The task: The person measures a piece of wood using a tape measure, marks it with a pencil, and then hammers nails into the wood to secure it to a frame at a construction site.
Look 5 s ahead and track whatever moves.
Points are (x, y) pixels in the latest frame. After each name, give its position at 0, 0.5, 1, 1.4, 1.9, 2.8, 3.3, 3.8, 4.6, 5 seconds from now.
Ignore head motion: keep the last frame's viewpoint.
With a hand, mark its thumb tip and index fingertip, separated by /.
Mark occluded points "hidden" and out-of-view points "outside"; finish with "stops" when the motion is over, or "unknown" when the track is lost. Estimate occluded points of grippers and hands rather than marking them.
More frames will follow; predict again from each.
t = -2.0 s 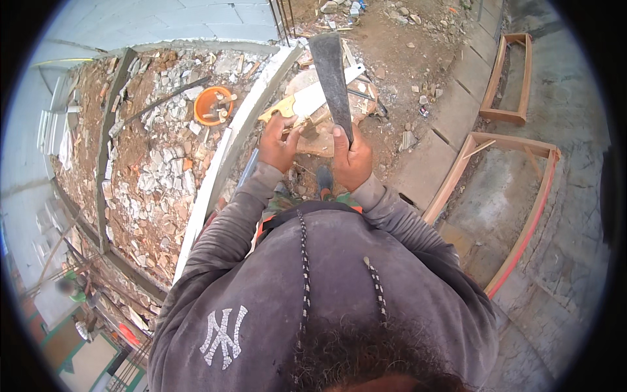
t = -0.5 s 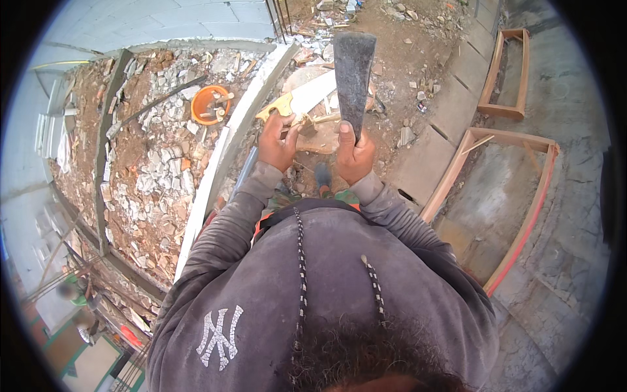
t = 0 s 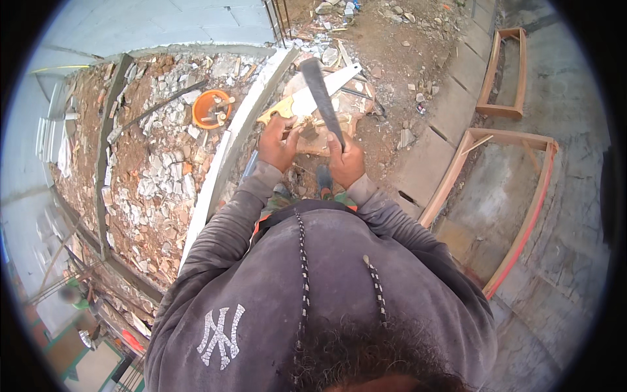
dark-bladed machete: (322, 100) (380, 81) (344, 90) (332, 120) (319, 122) (351, 112) (323, 121) (362, 110) (326, 130) (337, 129)
wooden stake: (299, 125) (301, 125) (304, 120) (309, 125) (305, 128) (305, 122) (311, 126) (308, 121) (315, 126) (308, 124)
left hand: (297, 131)/(294, 122) (299, 131)/(296, 120) (300, 127)/(300, 116) (307, 130)/(308, 119) stops
right hand: (339, 134)/(335, 140) (344, 134)/(333, 140) (327, 141)/(325, 148) (324, 151)/(317, 164) (317, 149)/(318, 159) (322, 144)/(320, 145) (317, 149)/(320, 156) (327, 142)/(322, 147) (321, 152)/(322, 160) (328, 155)/(319, 171)

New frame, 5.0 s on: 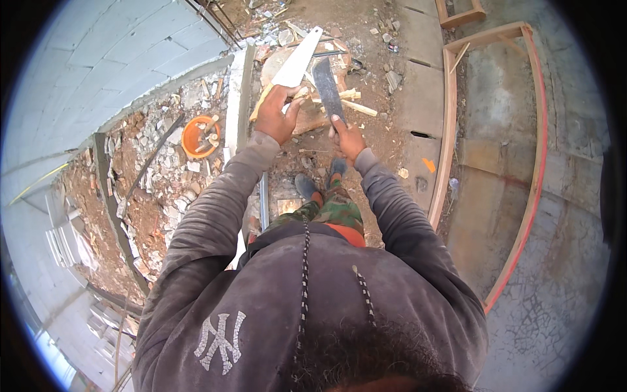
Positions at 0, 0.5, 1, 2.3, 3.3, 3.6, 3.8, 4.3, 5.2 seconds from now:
dark-bladed machete: (329, 91) (315, 85) (330, 76) (320, 95) (323, 99) (333, 89) (327, 104) (341, 90) (325, 109)
wooden stake: (301, 95) (298, 95) (301, 94) (307, 94) (309, 96) (306, 92) (303, 93) (302, 97) (298, 111)
left hand: (301, 102)/(298, 92) (299, 103)/(296, 94) (301, 100)/(296, 90) (305, 99)/(302, 89) (307, 100)/(305, 90) (304, 99)/(301, 88) (304, 101)/(301, 90) (293, 103)/(291, 91) (280, 121)/(279, 108)
right hand: (333, 120)/(332, 138) (324, 116)/(325, 125) (328, 112)/(324, 117) (323, 119)/(324, 127) (325, 125)/(328, 132) (327, 121)/(325, 129) (326, 134)/(330, 145) (325, 128)/(323, 135) (320, 142)/(322, 145)

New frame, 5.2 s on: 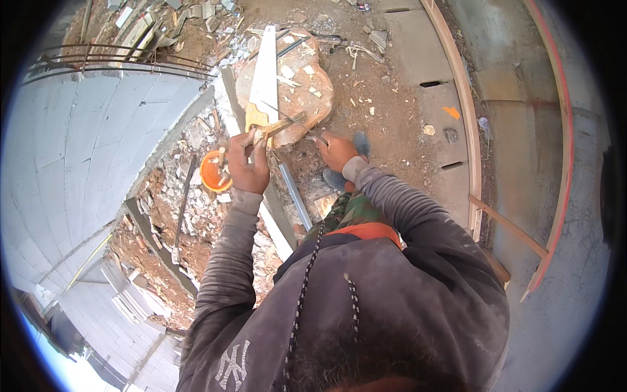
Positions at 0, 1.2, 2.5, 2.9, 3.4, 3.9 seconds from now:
dark-bladed machete: (292, 121) (283, 155) (304, 117) (287, 95) (152, 157) (152, 157)
wooden stake: (275, 126) (288, 159) (277, 157) (264, 178) (269, 178) (261, 181)
left hand: (263, 144)/(255, 133) (290, 184)/(280, 179) (260, 193)/(256, 188) (259, 229)/(257, 219) (258, 224)/(263, 215) (222, 215)/(233, 200)
right hand: (321, 140)/(326, 140) (332, 146)/(339, 143) (353, 123)/(364, 124) (317, 124)/(326, 124) (278, 124)/(258, 112) (284, 155)/(303, 145)

